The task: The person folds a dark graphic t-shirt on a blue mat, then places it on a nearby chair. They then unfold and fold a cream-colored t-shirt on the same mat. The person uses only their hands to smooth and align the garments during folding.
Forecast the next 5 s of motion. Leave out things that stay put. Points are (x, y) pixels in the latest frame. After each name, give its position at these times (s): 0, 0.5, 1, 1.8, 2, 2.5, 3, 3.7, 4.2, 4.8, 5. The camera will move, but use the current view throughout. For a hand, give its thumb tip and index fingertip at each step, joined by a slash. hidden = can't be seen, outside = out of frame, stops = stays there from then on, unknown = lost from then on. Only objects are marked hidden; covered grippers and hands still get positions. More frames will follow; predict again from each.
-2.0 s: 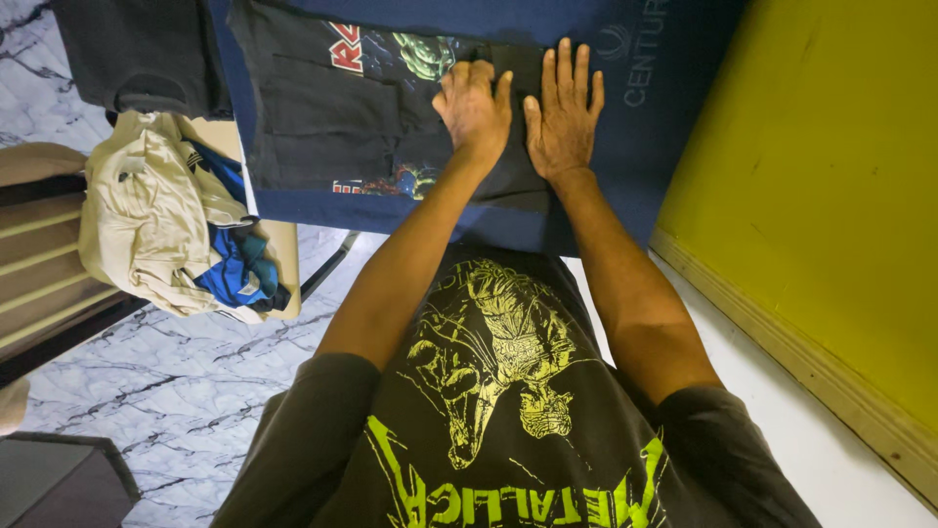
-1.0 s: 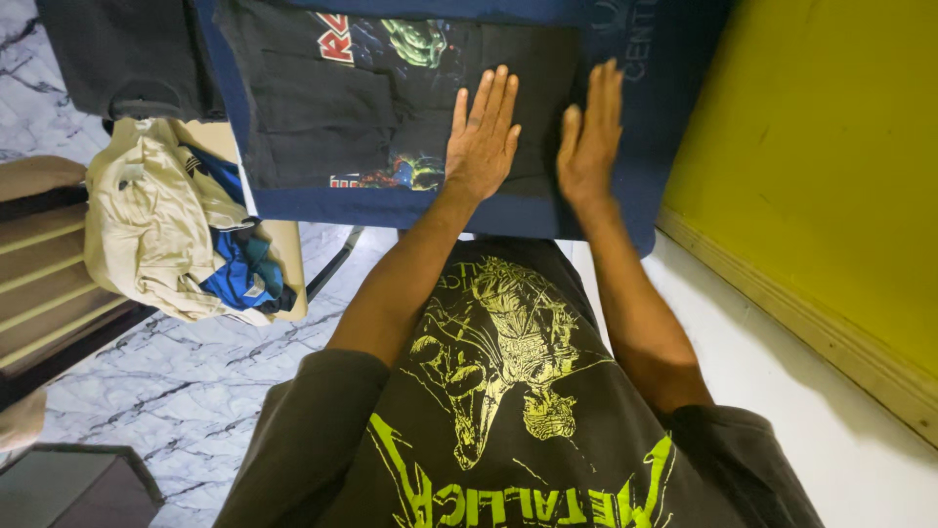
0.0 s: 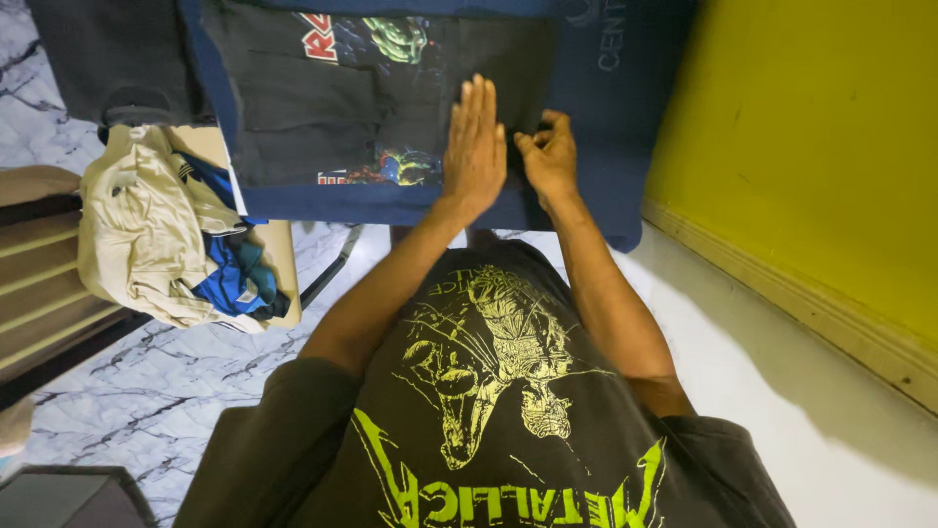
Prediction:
dark Iron Maiden t-shirt: (384, 100) (392, 89) (428, 63) (454, 71) (453, 77) (459, 77) outside (528, 101) (542, 101) (535, 106) (535, 104)
left hand: (500, 136)/(488, 79) (513, 170)/(505, 110) (494, 117)/(503, 96) (404, 123)/(406, 132) (406, 131)/(397, 141) (425, 126)/(402, 146) (359, 91)/(332, 73) (468, 200)/(480, 189) (483, 156)/(475, 165) (476, 174)/(463, 175) (477, 179)/(458, 174)
right hand: (518, 134)/(540, 113) (572, 102)/(576, 47) outside outside outside outside outside (615, 164)/(597, 157) (616, 126)/(633, 123) (612, 141)/(627, 145) (612, 144)/(626, 146)

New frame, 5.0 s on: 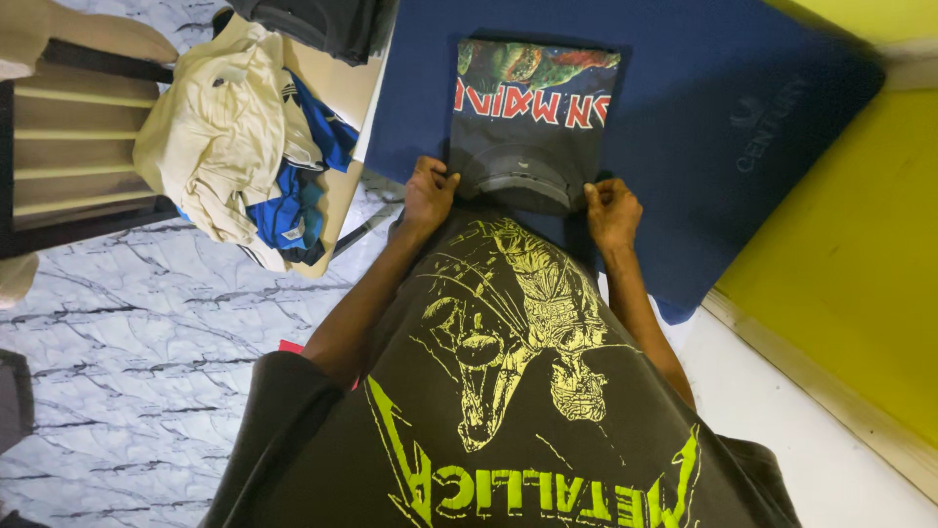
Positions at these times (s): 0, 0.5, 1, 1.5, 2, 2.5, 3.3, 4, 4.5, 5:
dark Iron Maiden t-shirt: (529, 125) (529, 122) (529, 119) (522, 121) (519, 124) (522, 127) (527, 122) (522, 125) (520, 118) (506, 112)
left hand: (456, 177)/(439, 167) (514, 172)/(508, 80) (509, 182)/(507, 74) (474, 43)/(456, 63) (467, 43)/(464, 44) (474, 42)/(471, 58) (532, 171)/(506, 95) (502, 208)/(510, 152) (496, 206)/(501, 154) (442, 166)/(425, 172)
right hand: (587, 184)/(598, 189) (518, 131)/(557, 71) (510, 143)/(577, 60) (509, 144)/(574, 63) (508, 146)/(573, 67) (495, 150)/(539, 60) (519, 117)/(548, 66) (542, 184)/(571, 143) (594, 193)/(595, 187) (572, 174)/(582, 177)

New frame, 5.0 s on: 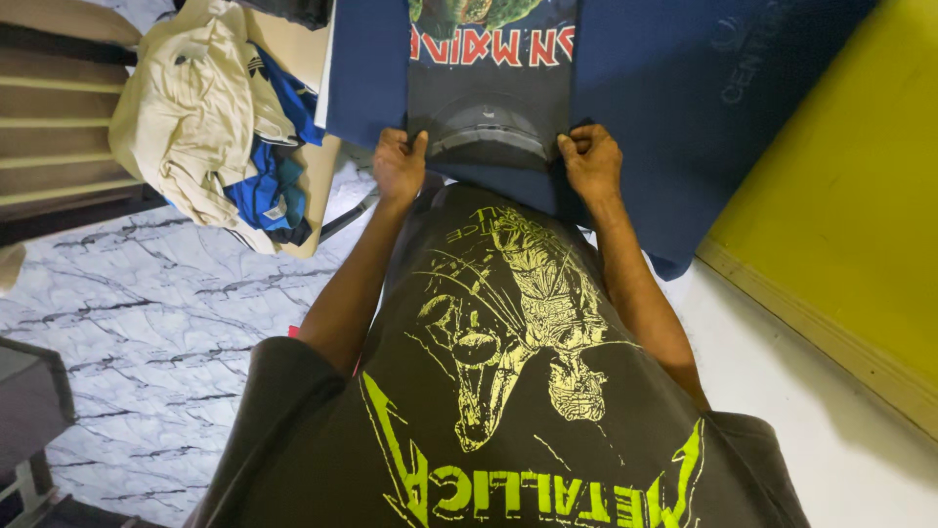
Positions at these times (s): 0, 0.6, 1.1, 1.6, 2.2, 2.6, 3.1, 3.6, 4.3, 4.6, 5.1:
dark Iron Maiden t-shirt: (488, 70) (488, 68) (490, 72) (499, 78) (502, 81) (501, 78) (500, 67) (491, 48) (506, 43) (526, 34) outside
left hand: (424, 134)/(407, 141) (403, 126)/(402, 131) (416, 138)/(416, 148) (431, 149)/(415, 153) (497, 176)/(487, 111) (536, 87)/(532, 9) (535, 87)/outside (444, 80)/(393, 56) (437, 78)/(428, 75) (450, 63)/(435, 53) outside
right hand: (561, 136)/(573, 139) (561, 146)/(563, 151) (553, 146)/(563, 151) (561, 155)/(573, 156) (496, 157)/(511, 105) (499, 156)/(514, 103) (494, 154)/(511, 97) (502, 141)/(515, 79) (564, 68)/(578, 73) (578, 74)/(594, 57) (528, 18)/outside

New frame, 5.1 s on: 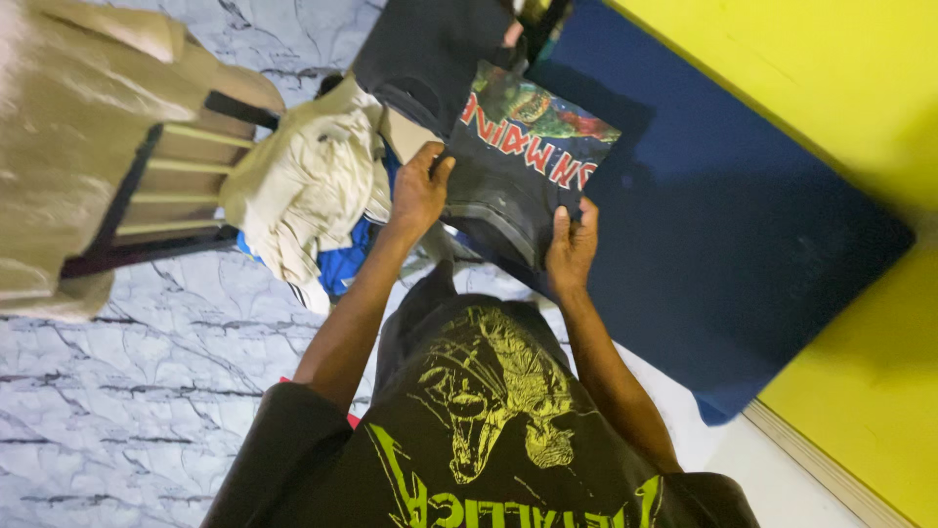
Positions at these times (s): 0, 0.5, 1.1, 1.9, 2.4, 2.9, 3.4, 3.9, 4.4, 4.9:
dark Iron Maiden t-shirt: (522, 161) (454, 27) (454, 1) (426, 9) (430, 24) (499, 49) stops
cream t-shirt: (305, 183) (305, 183) (305, 183) (305, 183) (305, 183) (305, 183) (270, 216) (336, 230) (288, 276) (440, 344)
left hand: (451, 161)/(443, 151) (390, 30)/(382, 21) (395, 19)/outside (466, 76)/(420, 17) (465, 96)/(423, 37) (431, 144)/(399, 100) (386, 258)/(365, 250) (367, 241)/(361, 235) (392, 283)/(384, 276) (419, 318)/(408, 307)
right hand: (561, 211)/(570, 196) (500, 80)/(511, 66) (494, 76)/(507, 60) (416, 31)/outside (428, 40)/outside (437, 139)/(431, 116) (424, 242)/(423, 234) (427, 264)/(426, 251) (419, 250)/(407, 199) (481, 272)/(475, 236)

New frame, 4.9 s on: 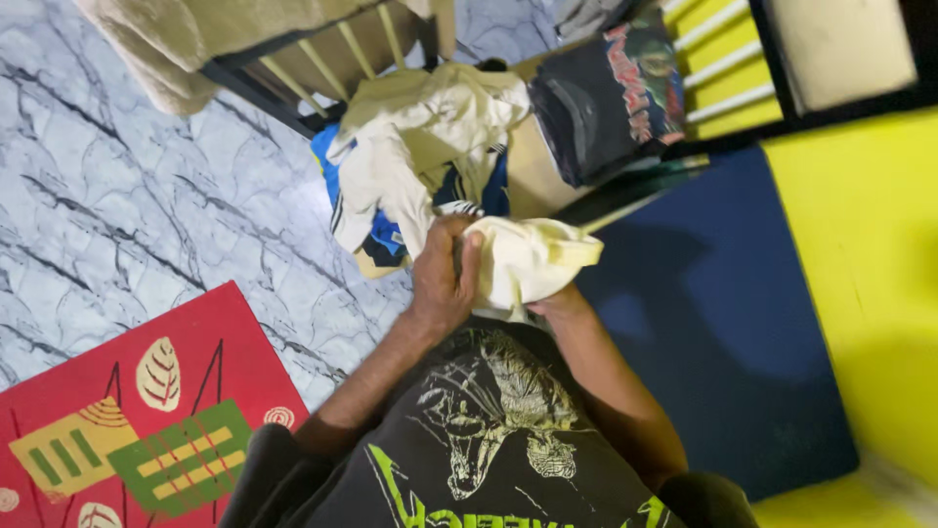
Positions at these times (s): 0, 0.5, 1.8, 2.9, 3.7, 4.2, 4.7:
cream t-shirt: (525, 264) (646, 386) (629, 302) (628, 303) (647, 325) (644, 321) (630, 310)
left hand: (478, 241)/(471, 227) (625, 364)/(607, 357) (579, 281)/(585, 258) (580, 272)/(580, 256) (652, 260)/(654, 262) (575, 279)/(570, 262) (551, 275)/(537, 255)
right hand: (515, 245)/(517, 216) (711, 381)/(701, 336) (661, 349)/(698, 359) (633, 390)/(650, 407) (686, 391)/(683, 388) (654, 403)/(690, 415) (661, 398)/(669, 410)

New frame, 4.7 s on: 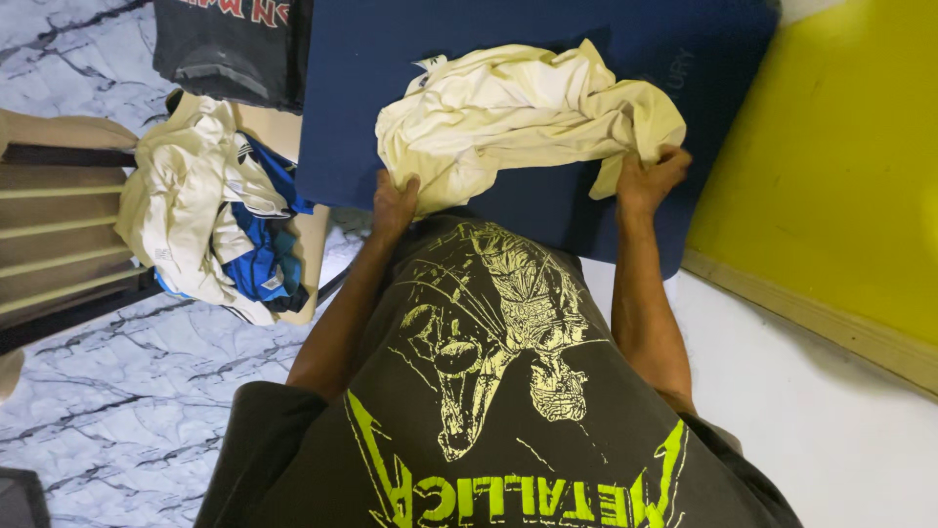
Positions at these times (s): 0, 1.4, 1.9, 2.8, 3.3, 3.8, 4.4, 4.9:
cream t-shirt: (520, 114) (482, 74) (487, 73) (510, 61) (502, 115) (507, 121) (510, 119) (519, 72)
left hand: (415, 179)/(397, 176) (392, 159)/(396, 156) (403, 164)/(394, 156) (327, 87)/(329, 73) (371, 162)/(354, 158) (357, 166)/(348, 174) (359, 167)/(328, 163) (403, 42)/(374, 12)
right hand: (639, 147)/(661, 146) outside (547, 156)/(571, 154) (718, 49)/(729, 37) (642, 182)/(662, 173) (675, 224)/(679, 217) (650, 217)/(667, 216) (665, 97)/(700, 79)

